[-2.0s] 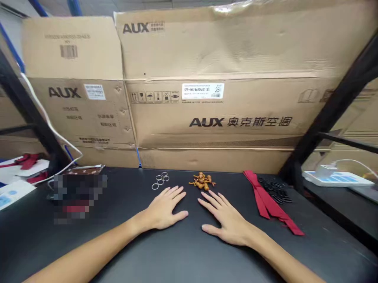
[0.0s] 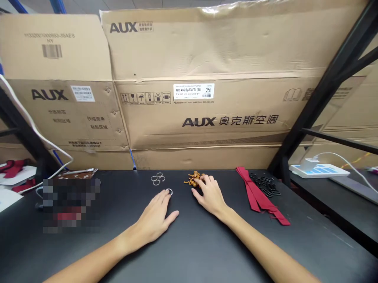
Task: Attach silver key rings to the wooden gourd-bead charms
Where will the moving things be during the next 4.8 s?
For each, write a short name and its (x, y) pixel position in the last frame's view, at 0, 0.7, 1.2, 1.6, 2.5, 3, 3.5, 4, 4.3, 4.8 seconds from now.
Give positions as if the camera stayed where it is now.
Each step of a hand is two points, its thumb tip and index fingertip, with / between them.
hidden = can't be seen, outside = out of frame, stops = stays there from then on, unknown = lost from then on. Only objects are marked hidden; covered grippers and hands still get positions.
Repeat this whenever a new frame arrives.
silver key ring: (169, 192) (174, 202) (175, 201) (178, 205) (180, 207) (177, 209) stops
wooden gourd-bead charm: (193, 182) (194, 201) (190, 206) (189, 208) (186, 211) (187, 207) (188, 205) (188, 204) (186, 208) (187, 207)
left hand: (176, 212)/(173, 195) (173, 202)/(173, 208) (174, 199)/(173, 206) (178, 204)/(178, 211) (179, 206)/(181, 215) (180, 216)/(176, 215) (176, 212)/(176, 215) stops
right hand: (195, 189)/(195, 181) (194, 202)/(193, 203) (189, 205)/(186, 207) (185, 206)/(185, 207) (182, 204)/(186, 207) (187, 208)/(186, 207) (187, 206)/(187, 205) (186, 205)/(187, 205) (185, 210)/(185, 209) (185, 208)/(185, 207)

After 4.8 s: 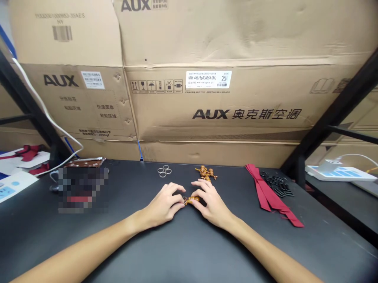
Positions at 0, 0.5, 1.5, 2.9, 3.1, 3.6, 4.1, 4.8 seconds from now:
silver key ring: (184, 201) (184, 202) (184, 190) (183, 164) stops
silver key ring: (162, 175) (162, 175) (162, 175) (162, 175) (162, 175) (162, 175) (183, 185) (184, 196)
wooden gourd-bead charm: (194, 200) (193, 200) (193, 193) (190, 165) stops
wooden gourd-bead charm: hidden hidden hidden (207, 180) (207, 180) (207, 180) (207, 177) (201, 196)
left hand: (183, 204)/(184, 207) (183, 205)/(184, 208) (181, 203)/(182, 198) unknown
right hand: (192, 200)/(192, 199) (192, 201)/(190, 200) (197, 200)/(195, 197) (192, 213)/(190, 190) unknown

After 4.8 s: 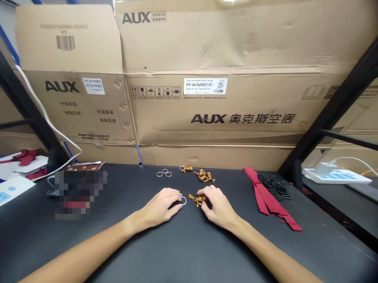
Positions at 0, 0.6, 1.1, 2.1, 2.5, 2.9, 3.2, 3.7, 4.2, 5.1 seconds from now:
right hand: (205, 201)/(198, 197) (199, 203)/(197, 204) (194, 204)/(190, 200) (194, 203)/(194, 208) (192, 202)/(193, 207) (191, 203)/(192, 206) (192, 202)/(193, 207) (193, 202)/(194, 207) (193, 206)/(196, 204) (196, 207)/(196, 205)

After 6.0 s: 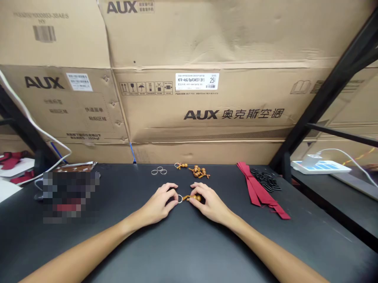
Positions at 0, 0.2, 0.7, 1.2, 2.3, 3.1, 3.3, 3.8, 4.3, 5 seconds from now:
silver key ring: (178, 199) (175, 200) (176, 200) (179, 202) (177, 172) stops
silver key ring: (164, 171) (164, 171) (164, 171) (164, 171) (164, 171) (163, 173) (166, 177) (179, 192) (178, 194) (177, 194)
wooden gourd-bead charm: (195, 198) (192, 203) (192, 203) (195, 196) (187, 175) stops
wooden gourd-bead charm: hidden hidden hidden hidden (198, 174) (198, 174) (197, 174) (191, 191) (192, 197) (193, 196)
left hand: (177, 201)/(177, 203) (178, 203)/(177, 204) (178, 203)/(176, 205) (179, 202)/(178, 207) (180, 205)/(176, 188) (169, 189)/(168, 177) (171, 192)/(172, 183) (173, 197)/(179, 192) (175, 198)/(182, 196) (174, 198)/(179, 198)
right hand: (191, 199)/(191, 198) (188, 207)/(188, 206) (189, 208)/(188, 205) (191, 196)/(191, 196) (185, 206)/(184, 189) (187, 203)/(186, 189) (194, 188)/(192, 178) (195, 195)/(190, 189) (201, 198)/(185, 194) (192, 200)/(189, 196)

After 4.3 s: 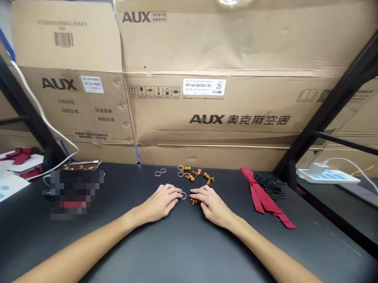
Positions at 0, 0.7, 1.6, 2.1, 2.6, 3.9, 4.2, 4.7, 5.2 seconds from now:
silver key ring: (182, 196) (181, 196) (183, 201) (181, 199) (184, 200) (182, 202) (178, 202) (179, 204) (181, 203)
wooden gourd-bead charm: (196, 200) (197, 199) (199, 204) (196, 203) (194, 203) (194, 199) (193, 205) (195, 205) (196, 208)
left hand: (178, 200)/(185, 199) (178, 200)/(182, 200) (180, 200)/(181, 204) (180, 199)/(179, 206) (183, 201)/(183, 208) (181, 203)/(181, 208) (183, 207)/(177, 205) (183, 208)/(182, 208) (182, 208)/(180, 209)
right hand: (204, 202)/(188, 196) (196, 203)/(192, 199) (194, 203)/(193, 206) (192, 200)/(193, 205) (191, 201)/(190, 206) (194, 202)/(193, 201) (191, 206)/(191, 207) stops

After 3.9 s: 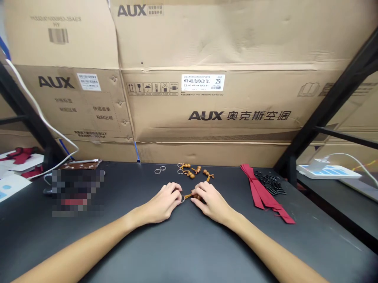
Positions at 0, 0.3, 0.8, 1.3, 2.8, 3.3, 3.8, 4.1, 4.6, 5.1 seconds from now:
silver key ring: (181, 199) (178, 199) (179, 201) (181, 200) (181, 181) stops
silver key ring: (157, 171) (157, 171) (157, 171) (157, 171) (157, 171) (157, 171) (157, 171) (157, 171) (164, 176) (180, 197)
wooden gourd-bead charm: (194, 196) (192, 201) (195, 202) (195, 205) (191, 176) stops
wooden gourd-bead charm: (207, 174) (207, 174) (207, 174) (207, 174) (207, 174) (207, 174) (207, 174) (207, 174) (206, 173) (199, 186)
left hand: (180, 200)/(180, 205) (182, 204)/(177, 202) (183, 205)/(181, 205) (182, 205)/(180, 206) (181, 200)/(178, 187) (181, 199)/(179, 188) (180, 202)/(180, 186) (179, 205)/(182, 189) (170, 188)/(169, 182) (177, 200)/(186, 199)
right hand: (193, 198)/(193, 198) (191, 203)/(191, 204) (189, 201)/(189, 203) (190, 203)/(190, 205) (191, 206)/(189, 192) (184, 204)/(182, 186) (189, 209)/(185, 189) (190, 209)/(186, 189) (203, 187)/(202, 177) (207, 195)/(196, 187)

